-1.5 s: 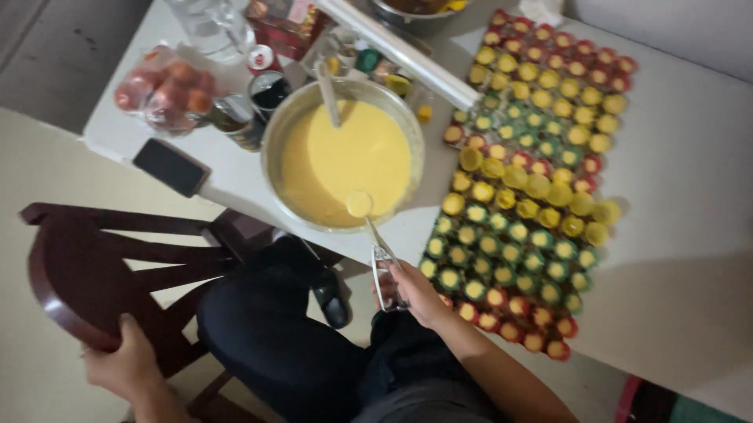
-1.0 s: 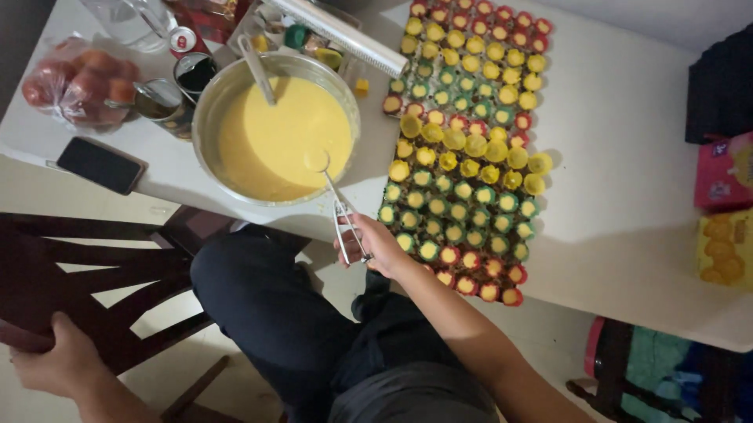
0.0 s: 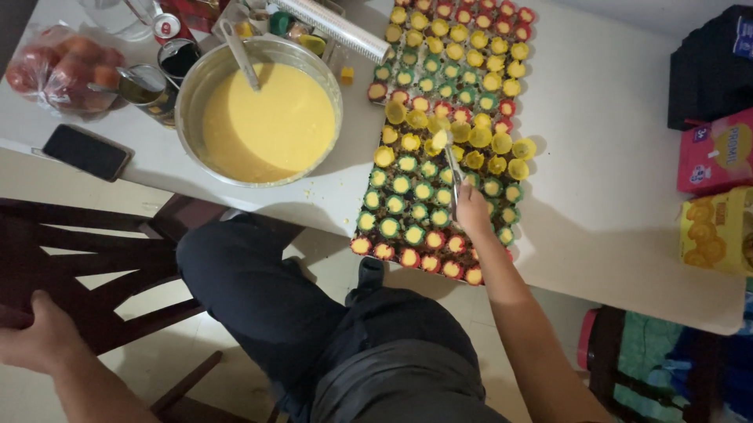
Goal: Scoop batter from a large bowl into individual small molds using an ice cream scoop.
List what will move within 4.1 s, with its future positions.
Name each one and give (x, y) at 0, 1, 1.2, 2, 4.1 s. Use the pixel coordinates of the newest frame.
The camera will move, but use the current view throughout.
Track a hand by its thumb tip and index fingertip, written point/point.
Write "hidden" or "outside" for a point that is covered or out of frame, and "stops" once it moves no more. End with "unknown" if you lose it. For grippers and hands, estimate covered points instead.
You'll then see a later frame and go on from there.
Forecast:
left hand: (18, 297)/outside (36, 313)/(13, 312) stops
right hand: (465, 180)/(454, 198) (462, 183)/(456, 200) (464, 184)/(457, 200) (462, 185)/(455, 204) (463, 192)/(439, 195)

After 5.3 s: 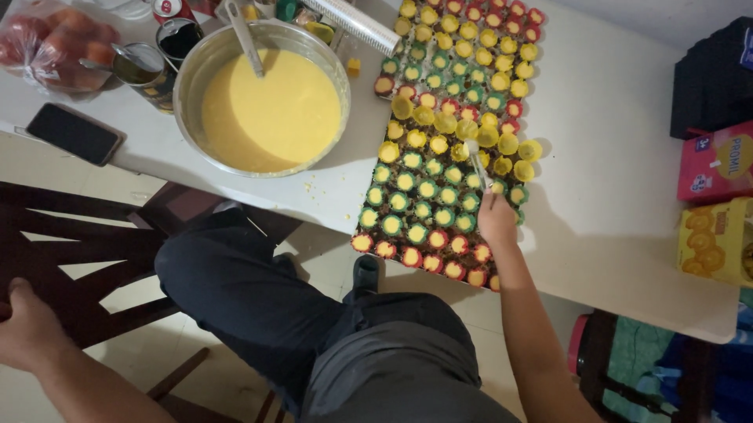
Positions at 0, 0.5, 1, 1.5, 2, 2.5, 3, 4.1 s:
metal ice cream scoop: (484, 180) (481, 179) (480, 176) (479, 179) (479, 181) (478, 178) (479, 179) (312, 122)
right hand: (488, 189)/(485, 206) (487, 189)/(489, 201) (487, 186)/(488, 200) (484, 190)/(487, 198) (484, 192)/(489, 201) (482, 191)/(487, 203) (483, 191)/(489, 201) (331, 135)/(338, 137)

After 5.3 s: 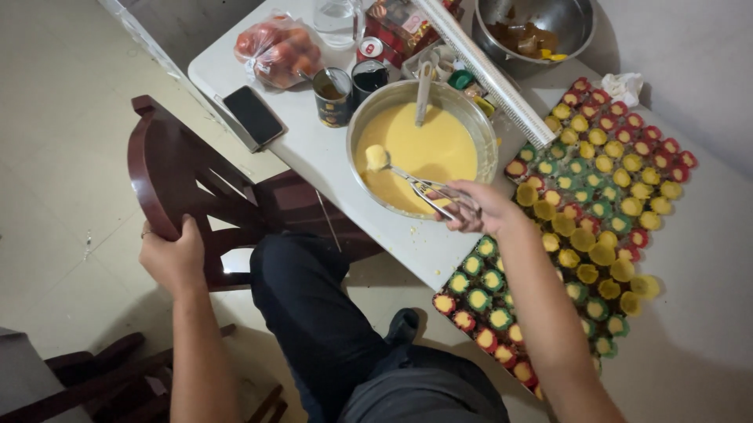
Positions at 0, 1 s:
metal ice cream scoop: (420, 184) (423, 234)
right hand: (448, 182)/(431, 195) (439, 251)/(414, 253)

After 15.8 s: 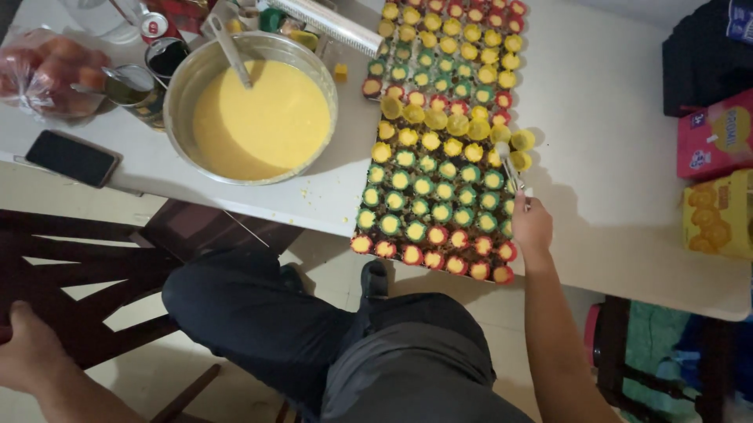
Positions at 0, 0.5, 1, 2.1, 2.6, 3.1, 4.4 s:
metal ice cream scoop: (515, 181) (529, 179) (376, 129) (242, 156) (251, 150) (279, 195) (286, 203)
right hand: (520, 192)/(524, 200) (546, 192)/(513, 195) (400, 143)/(393, 146) (241, 144)/(261, 146) (279, 150)/(276, 155) (294, 211)/(291, 209) (301, 221)/(300, 226)

